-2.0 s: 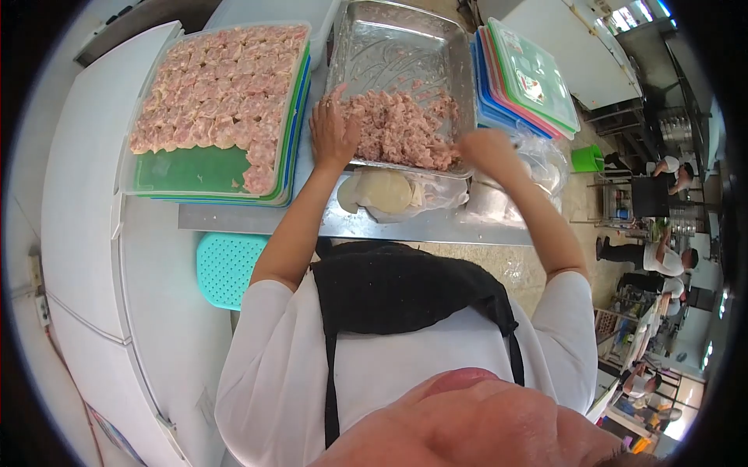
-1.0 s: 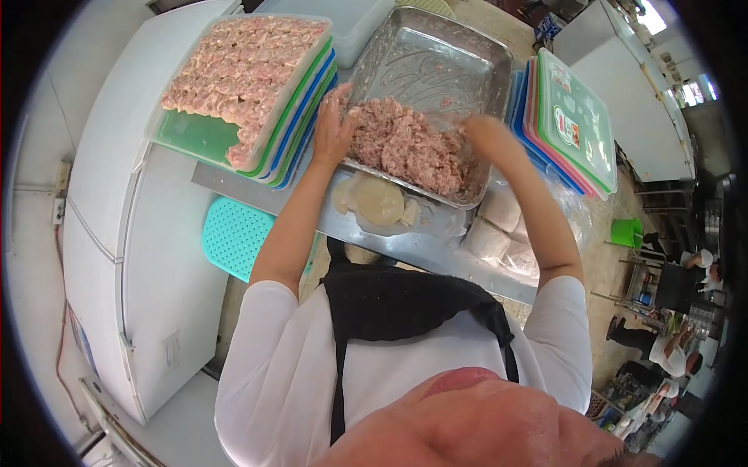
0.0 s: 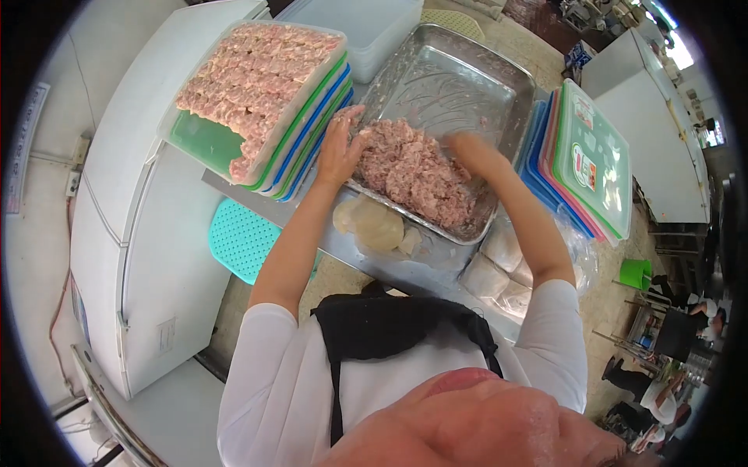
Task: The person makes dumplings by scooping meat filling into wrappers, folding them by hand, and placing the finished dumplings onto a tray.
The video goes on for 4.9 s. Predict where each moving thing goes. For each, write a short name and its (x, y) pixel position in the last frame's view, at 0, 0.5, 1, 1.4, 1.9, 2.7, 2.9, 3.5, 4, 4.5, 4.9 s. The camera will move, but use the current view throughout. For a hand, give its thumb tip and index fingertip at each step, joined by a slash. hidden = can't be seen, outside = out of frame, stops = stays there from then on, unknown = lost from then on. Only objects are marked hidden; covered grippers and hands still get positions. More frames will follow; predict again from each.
flat spreading knife: (445, 139) (430, 128) (409, 101) (399, 128) (428, 134) (466, 157) (480, 166) (480, 174) (495, 193) (491, 169) (493, 144)
right hand: (461, 142)/(456, 134) (443, 131)/(443, 129) (431, 112)/(428, 110) (416, 133)/(421, 133) (445, 146)/(449, 145) (484, 170)/(488, 175) (494, 174)/(497, 177) (499, 179)/(505, 182) (508, 201)/(512, 205) (498, 183)/(501, 187) (503, 154)/(506, 158)

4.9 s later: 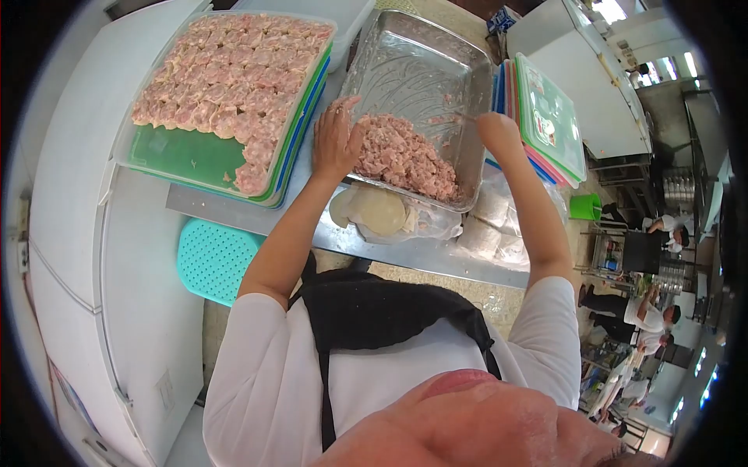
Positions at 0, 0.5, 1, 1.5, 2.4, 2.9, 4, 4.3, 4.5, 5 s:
flat spreading knife: (470, 119) (461, 129) (452, 130) (458, 169) (459, 158) (444, 205) (471, 187) (454, 191) (426, 155) (458, 181)
left hand: (362, 121)/(356, 98) (362, 116)/(355, 96) (363, 116)/(352, 97) (364, 117)/(353, 97) (363, 117)/(353, 96) (361, 117)/(354, 96) (360, 116)/(355, 96) (361, 120)/(356, 99) (358, 118)/(354, 97) (361, 169)/(364, 161)
right hand: (481, 127)/(483, 130) (474, 142)/(476, 143) (466, 132)/(467, 134) (475, 169)/(477, 169) (476, 166)/(479, 168) (457, 209)/(458, 211) (490, 195)/(490, 195) (474, 191)/(475, 193) (453, 165)/(454, 165) (477, 184)/(479, 186)

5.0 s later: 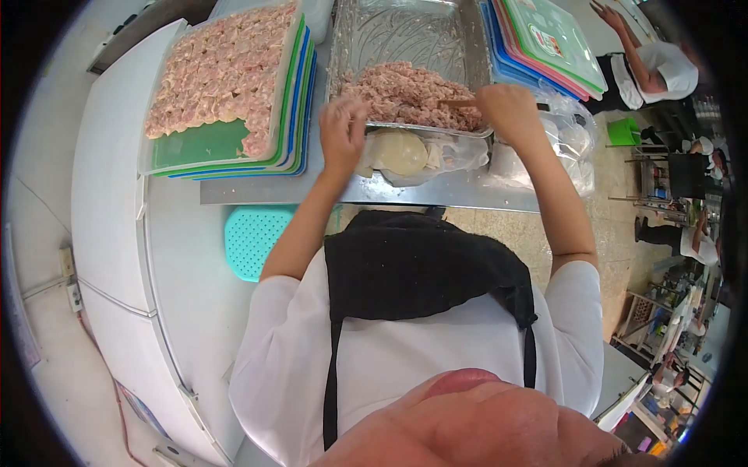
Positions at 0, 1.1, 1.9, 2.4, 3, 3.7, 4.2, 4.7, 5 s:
flat spreading knife: (465, 104) (474, 172) (451, 378) (387, 423) (387, 451) outside outside (384, 466) outside
round dumpling wrapper: (399, 153) (415, 145) (448, 367) (383, 415) (363, 452) outside outside outside outside
left hand: (362, 113)/(363, 105) (399, 135)/(407, 129) (437, 371)/(447, 359) (374, 417)/(379, 407) (360, 453)/(366, 446) outside/(384, 463) outside outside outside
right hand: (484, 102)/(488, 104) (493, 196)/(478, 197) (453, 387)/(456, 377) (393, 431)/(392, 422) (392, 458)/(394, 450) outside outside outside/(401, 466) outside

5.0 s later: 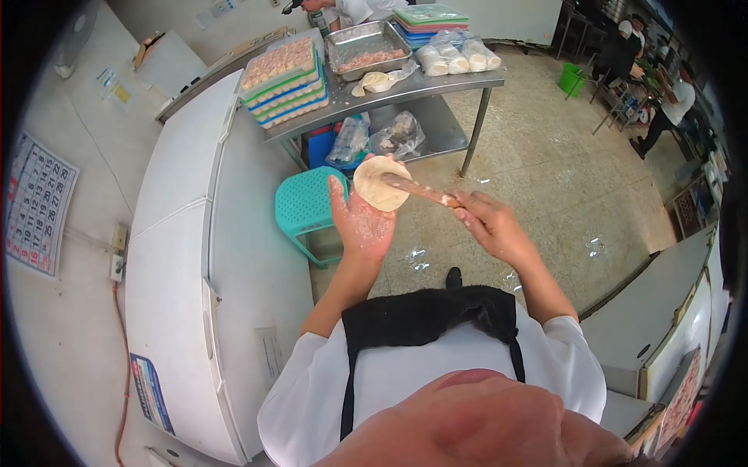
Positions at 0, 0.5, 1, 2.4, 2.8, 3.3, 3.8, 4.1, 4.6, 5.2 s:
flat spreading knife: (421, 190) (411, 203) (434, 216) (516, 301) (466, 308) (542, 233) (479, 144) (428, 99) (410, 52) (391, 53)
round dumpling wrapper: (382, 183) (381, 191) (384, 210) (472, 328) (431, 328) (505, 237) (456, 132) (401, 89) (373, 54) (343, 63)
left hand: (329, 178)/(373, 157) (327, 185)/(370, 163) (328, 206)/(372, 179) (418, 336)/(462, 300) (369, 342)/(413, 299) (458, 234)/(495, 205) (406, 122)/(443, 107) (360, 81)/(398, 70) (343, 52)/(365, 45) (337, 60)/(339, 58)
right hand: (457, 216)/(452, 191) (448, 223)/(443, 203) (471, 229)/(464, 213) (546, 315)/(541, 298) (506, 311)/(497, 297) (570, 250)/(567, 233) (511, 160)/(506, 146) (460, 110)/(455, 99) (431, 56)/(430, 52) (393, 51)/(400, 51)

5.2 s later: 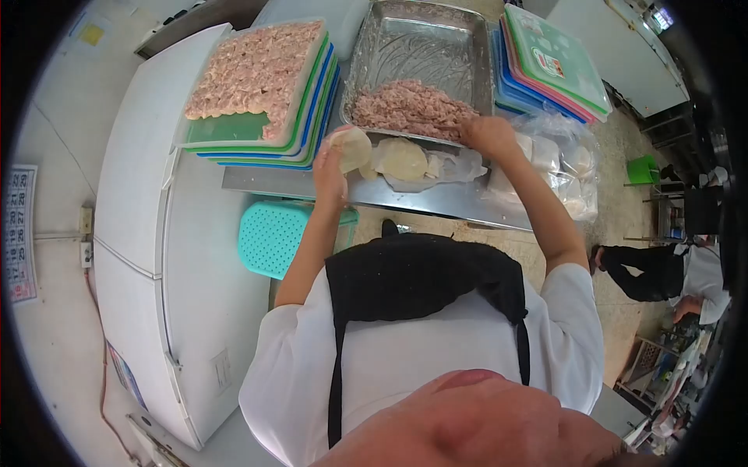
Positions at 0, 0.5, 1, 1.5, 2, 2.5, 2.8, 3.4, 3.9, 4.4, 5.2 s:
flat spreading knife: (458, 127) (456, 114) (449, 108) (453, 113) (420, 98) (438, 91) (438, 91) (444, 103) (444, 89) (452, 66) (448, 90)
round dumpling wrapper: (349, 148) (368, 108) (393, 87) (390, 97) (383, 87) (403, 79) (407, 84) (408, 92) (401, 83) (405, 74) (396, 80)
left hand: (339, 140)/(348, 127) (351, 96)/(366, 88) (359, 64)/(395, 67) (351, 73)/(391, 77) (357, 63)/(385, 67) (412, 96)/(425, 64) (415, 99)/(418, 86) (411, 109)/(423, 81) (415, 101)/(426, 78) (417, 87)/(416, 62) (419, 101)/(418, 72)
right hand: (463, 126)/(475, 129) (462, 117)/(459, 117) (464, 121)/(462, 111) (475, 125)/(475, 119) (457, 118)/(450, 103) (468, 111)/(463, 101) (471, 108)/(467, 96) (473, 119)/(469, 111) (478, 104)/(475, 91) (486, 91)/(485, 80) (483, 108)/(481, 93)

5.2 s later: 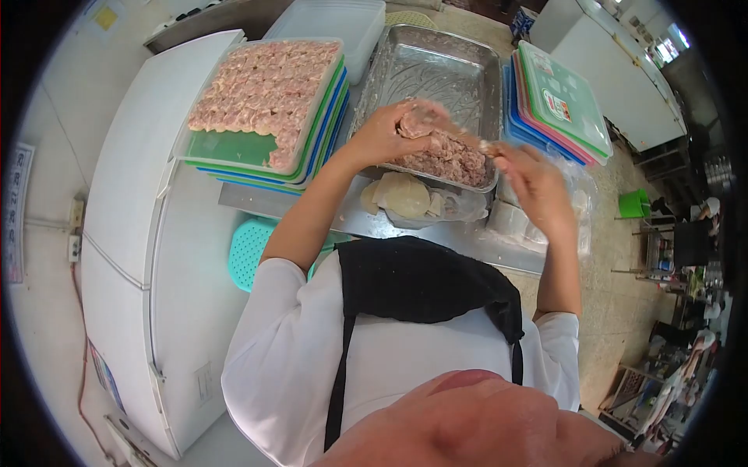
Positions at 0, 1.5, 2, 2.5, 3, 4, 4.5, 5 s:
flat spreading knife: (467, 139) (446, 139) (448, 138) (423, 146) (444, 141) (442, 163) (448, 165) (457, 166)
round dumpling wrapper: (415, 121) (257, 134) (260, 131) (269, 137) stops
left hand: (437, 147)/(438, 116) (266, 145)/(257, 107) (253, 136)/(253, 108) (341, 150)/(341, 136) (404, 208)/(408, 193) (408, 193)/(412, 182) (407, 196)/(410, 188) (416, 200)/(421, 193)
right hand: (501, 162)/(499, 145) (466, 163)/(463, 154) (463, 162)/(461, 155) (444, 147)/(454, 149) (447, 148)/(455, 151) (453, 166)/(459, 175) (462, 168)/(469, 173) (477, 171)/(487, 172)

